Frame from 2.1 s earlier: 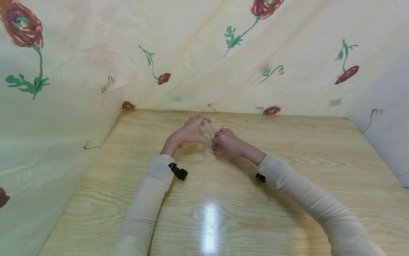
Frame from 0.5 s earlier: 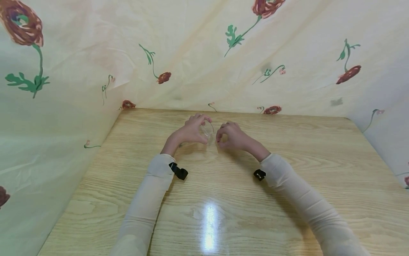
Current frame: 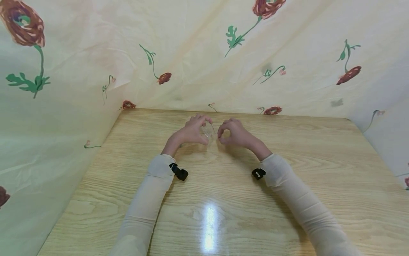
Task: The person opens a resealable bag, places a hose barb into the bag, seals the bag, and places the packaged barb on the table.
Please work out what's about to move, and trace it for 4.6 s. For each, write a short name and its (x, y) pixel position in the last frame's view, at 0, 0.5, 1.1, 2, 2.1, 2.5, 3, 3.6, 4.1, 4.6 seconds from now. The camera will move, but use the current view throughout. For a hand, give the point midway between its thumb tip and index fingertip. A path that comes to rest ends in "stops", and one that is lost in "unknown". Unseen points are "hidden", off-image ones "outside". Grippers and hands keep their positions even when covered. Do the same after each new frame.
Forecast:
small metal hose barb: (219, 138) (219, 134) (219, 129) (216, 127) (215, 127) (214, 128) (213, 128) (212, 129) hidden hidden
right hand: (226, 139) (227, 134) (227, 130) (225, 127) (224, 128) (222, 129) stops

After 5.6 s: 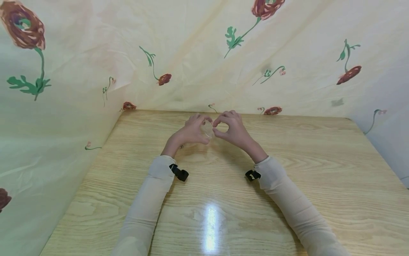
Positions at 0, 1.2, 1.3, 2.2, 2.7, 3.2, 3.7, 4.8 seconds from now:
left hand: (217, 131) (214, 127) (214, 127) (213, 123) (212, 119) (214, 120) (216, 123) (220, 124)
right hand: (220, 129) (217, 134) (217, 134) (221, 130) (226, 126) stops

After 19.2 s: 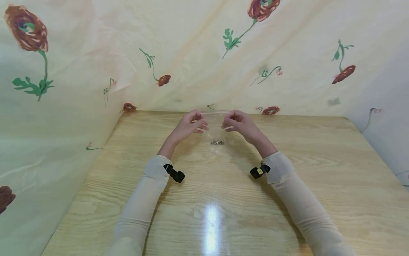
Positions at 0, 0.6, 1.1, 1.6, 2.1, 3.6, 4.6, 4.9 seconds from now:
clear resealable plastic bag: (215, 128) (219, 132) (221, 140) (222, 145) (222, 143) stops
left hand: (212, 120) (216, 122) (219, 130) (220, 135) (218, 132) stops
right hand: (231, 120) (236, 123) (240, 130) (240, 136) (240, 133) (237, 129) stops

